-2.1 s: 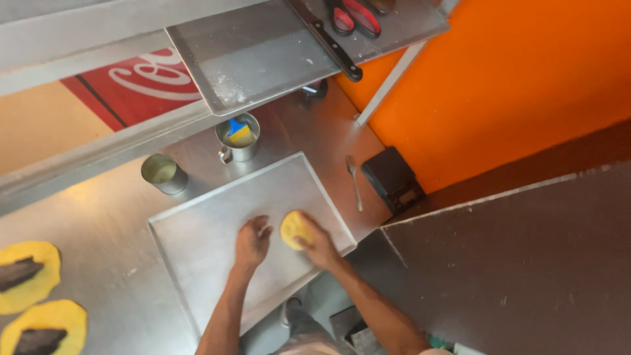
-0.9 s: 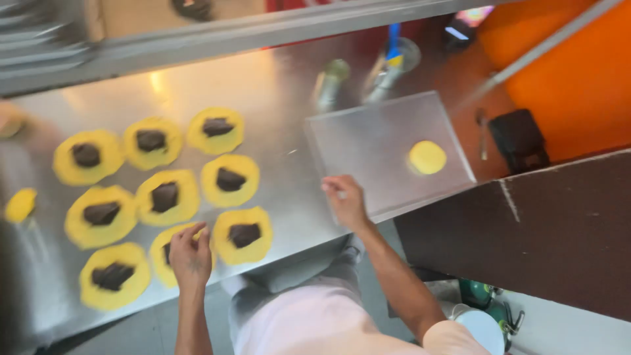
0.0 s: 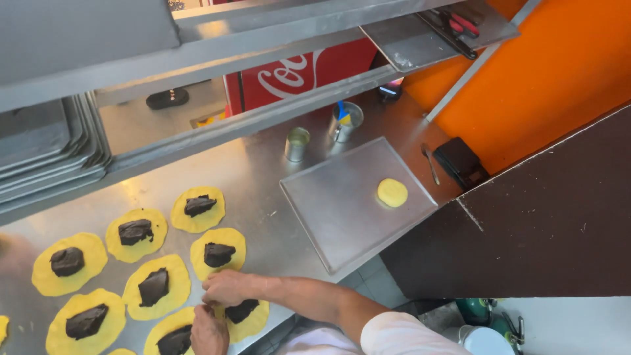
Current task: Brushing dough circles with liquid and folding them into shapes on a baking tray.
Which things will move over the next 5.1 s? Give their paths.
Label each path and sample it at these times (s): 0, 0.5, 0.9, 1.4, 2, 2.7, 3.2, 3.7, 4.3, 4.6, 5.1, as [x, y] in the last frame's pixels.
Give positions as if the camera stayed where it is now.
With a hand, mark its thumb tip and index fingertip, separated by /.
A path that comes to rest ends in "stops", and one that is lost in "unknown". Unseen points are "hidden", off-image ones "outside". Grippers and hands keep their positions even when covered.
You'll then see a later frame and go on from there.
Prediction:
yellow dough with dark filling: [244, 314] [239, 311] [240, 310] [237, 317] [239, 314] [237, 327] [240, 316] [241, 310] [242, 316] stops
left hand: [215, 308]/[210, 313] [219, 307]/[211, 308] [215, 304]/[217, 303] [222, 310]/[219, 306] [224, 304]/[224, 298] [224, 309]/[225, 293] [224, 302]/[224, 298] [228, 307]/[232, 299] [230, 307]/[231, 304] [232, 307]/[239, 299] [231, 303]/[235, 300]
right hand: [212, 304]/[213, 303] [222, 301]/[224, 301] [229, 282]/[218, 281] [228, 293]/[232, 295] [236, 289]/[229, 288] [229, 301]/[229, 299] [238, 289]/[236, 290] [232, 302]/[231, 305] [242, 291]/[240, 292] [242, 302]/[238, 304] [245, 290]/[237, 283]

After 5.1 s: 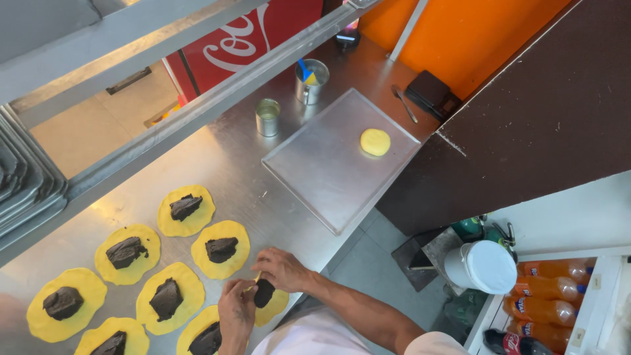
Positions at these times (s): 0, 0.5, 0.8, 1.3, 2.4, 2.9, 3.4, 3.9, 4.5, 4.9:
yellow dough with dark filling: [266, 297] [265, 300] [269, 296] [266, 299] [268, 297] [267, 300] [261, 302] [265, 305] [260, 310] [255, 312]
left hand: [252, 288]/[256, 284] [258, 292]/[260, 281] [251, 290]/[259, 283] [261, 290]/[259, 284] [259, 292]/[263, 285] [261, 294]/[262, 286] [264, 305]/[265, 292] [256, 300]/[265, 295] [262, 300]/[265, 297] [248, 310]/[254, 304]
right hand: [262, 272]/[253, 268] [264, 284]/[262, 289] [273, 272]/[264, 270] [266, 282]/[263, 284] [277, 284]/[268, 285] [281, 290]/[278, 281] [268, 303]/[266, 306] [280, 303]/[277, 301] [270, 308]/[262, 303] [272, 316]/[271, 316]

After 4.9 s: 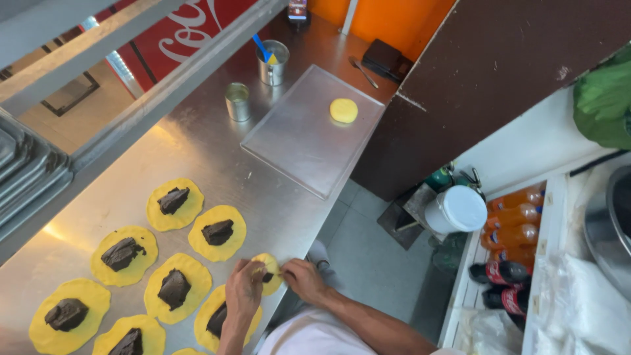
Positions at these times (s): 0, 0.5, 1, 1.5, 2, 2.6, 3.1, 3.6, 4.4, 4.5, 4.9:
yellow dough with dark filling: [266, 273] [290, 221] [291, 217] [289, 221] [290, 215] [289, 222] [288, 226] [283, 223] [287, 217] stops
left hand: [259, 273]/[264, 266] [278, 223]/[279, 222] [285, 219]/[283, 216] [294, 230]/[291, 218] [288, 217]/[289, 211] [290, 228]/[288, 219] [291, 231]/[291, 218] [286, 228]/[284, 225] [289, 220]/[288, 214] [293, 219]/[292, 213] [290, 238]/[271, 227]
right hand: [282, 273]/[282, 273] [288, 207]/[288, 206] [297, 206]/[289, 202] [297, 218]/[292, 217] [308, 217]/[305, 216] [293, 218]/[285, 213] [298, 233]/[298, 229] [291, 231]/[290, 229] [307, 196]/[304, 196] [305, 200]/[303, 199] [304, 213]/[298, 208]

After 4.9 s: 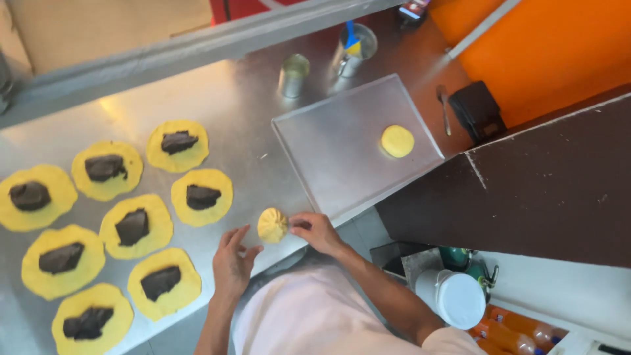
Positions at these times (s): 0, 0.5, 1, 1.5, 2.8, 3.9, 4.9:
yellow dough with dark filling: [272, 226] [273, 226] [266, 224] [260, 224] [269, 226] [264, 250] [430, 99]
left hand: [262, 248]/[250, 227] [272, 234]/[275, 227] [267, 222]/[258, 212] [187, 231]/[181, 230] [249, 236]/[243, 214] [254, 254]/[263, 240] [351, 159]/[336, 146]
right hand: [291, 230]/[289, 221] [281, 229]/[278, 226] [271, 223]/[274, 217] [227, 208]/[234, 178] [260, 185]/[261, 172] [275, 256]/[266, 242] [461, 106]/[450, 90]

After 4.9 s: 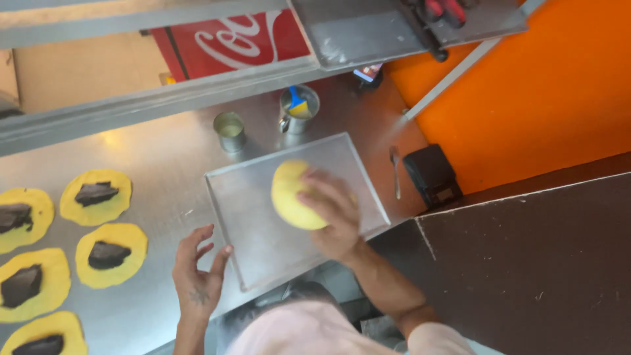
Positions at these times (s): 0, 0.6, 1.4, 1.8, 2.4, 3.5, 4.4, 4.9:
yellow dough with dark filling: [299, 195] [254, 191] [260, 196] [262, 200] [259, 199] [229, 200] [222, 208] [222, 208]
metal baking tray: [294, 209] [294, 209] [294, 209] [294, 209] [294, 209] [264, 217] stops
left hand: [228, 247]/[210, 231] [196, 267]/[188, 253] [261, 192]/[252, 183] [262, 195]/[256, 190] [245, 199]/[234, 191] [225, 186]/[222, 183] [231, 182]/[222, 163] [236, 146]/[231, 135]
right hand: [311, 214]/[301, 195] [278, 246]/[293, 222] [259, 186]/[259, 178] [258, 186]/[258, 181] [281, 192]/[284, 186] [341, 197]/[348, 191] [232, 149]/[230, 135] [231, 102]/[226, 104]

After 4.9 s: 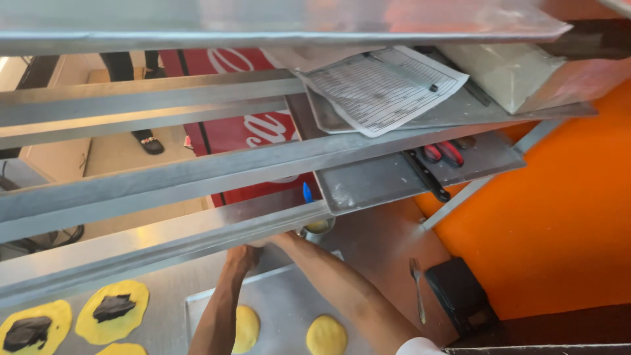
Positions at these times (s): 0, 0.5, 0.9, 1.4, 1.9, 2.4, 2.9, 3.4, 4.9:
left hand: [257, 256]/[254, 245] [252, 241]/[249, 234] [214, 269]/[254, 255] [248, 336]/[244, 307] [266, 353]/[263, 318] outside/[253, 319] outside/[340, 346] outside/[343, 336] [340, 354]/[336, 319]
right hand: [257, 217]/[252, 218] [276, 204]/[263, 209] [242, 304]/[255, 264] [341, 326]/[338, 316] [296, 348]/[313, 317] outside/[314, 325] [373, 341]/[375, 320] outside/[344, 345] outside

